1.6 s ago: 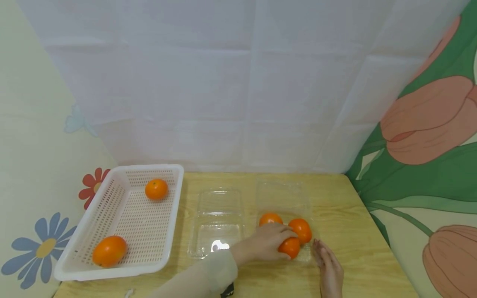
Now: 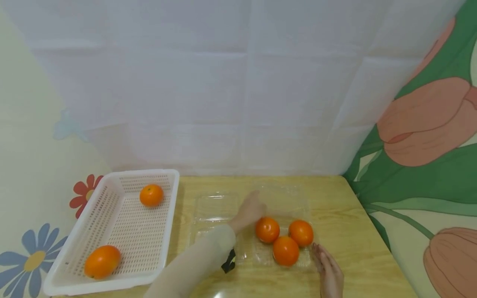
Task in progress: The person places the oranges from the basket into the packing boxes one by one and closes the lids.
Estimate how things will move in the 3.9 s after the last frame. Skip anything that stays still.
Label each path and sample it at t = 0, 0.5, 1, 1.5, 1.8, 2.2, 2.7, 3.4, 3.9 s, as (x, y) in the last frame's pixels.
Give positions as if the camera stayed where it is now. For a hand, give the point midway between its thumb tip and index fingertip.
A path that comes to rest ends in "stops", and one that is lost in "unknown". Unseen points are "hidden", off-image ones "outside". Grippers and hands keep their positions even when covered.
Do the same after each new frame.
large clear plastic clamshell box: (282, 227) (282, 227) (283, 225) (285, 230) (287, 239) (287, 240) stops
left hand: (264, 199) (258, 196) (259, 184) (269, 200) (271, 234) (270, 247) (269, 252) (263, 280) (268, 272)
right hand: (324, 250) (324, 250) (324, 251) (327, 252) (329, 253) (333, 254) (328, 261) stops

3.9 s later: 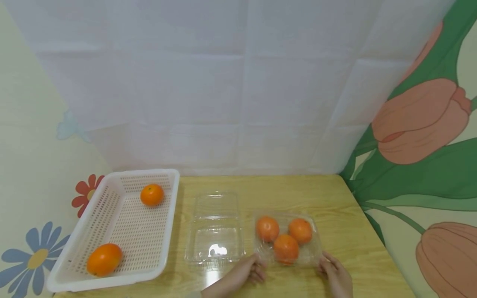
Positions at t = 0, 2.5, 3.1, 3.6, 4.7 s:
left hand: (266, 268) (216, 274) (208, 275) (206, 279) (152, 247)
right hand: (326, 258) (267, 270) (248, 259) (244, 247) (243, 248)

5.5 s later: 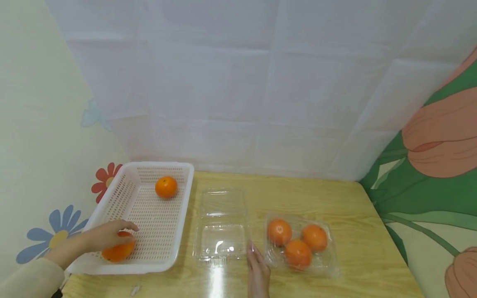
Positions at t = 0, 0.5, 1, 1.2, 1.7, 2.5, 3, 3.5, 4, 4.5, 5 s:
orange: (118, 248) (118, 249) (116, 248) (116, 245) (134, 235) (159, 224) (188, 228) (214, 237) (226, 241) (233, 241) (236, 241)
left hand: (134, 239) (128, 248) (125, 249) (125, 246) (142, 239) (166, 229) (195, 233) (220, 241) (234, 243) (240, 243) (243, 243)

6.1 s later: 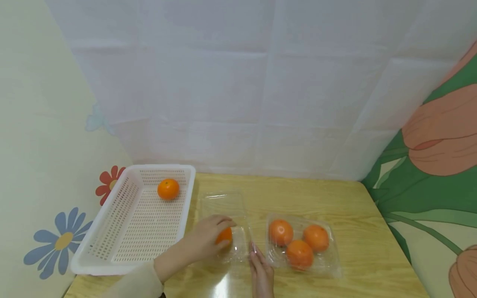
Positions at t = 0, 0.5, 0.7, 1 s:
left hand: (233, 234) (212, 219) (207, 213) unknown

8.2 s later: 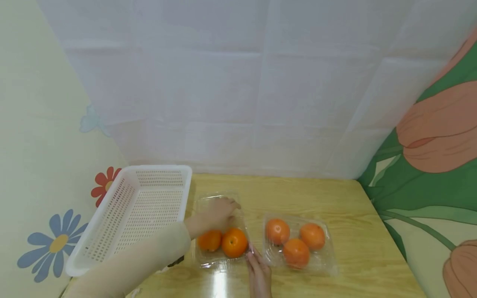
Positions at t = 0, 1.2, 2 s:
left hand: (238, 215) (216, 205) unknown

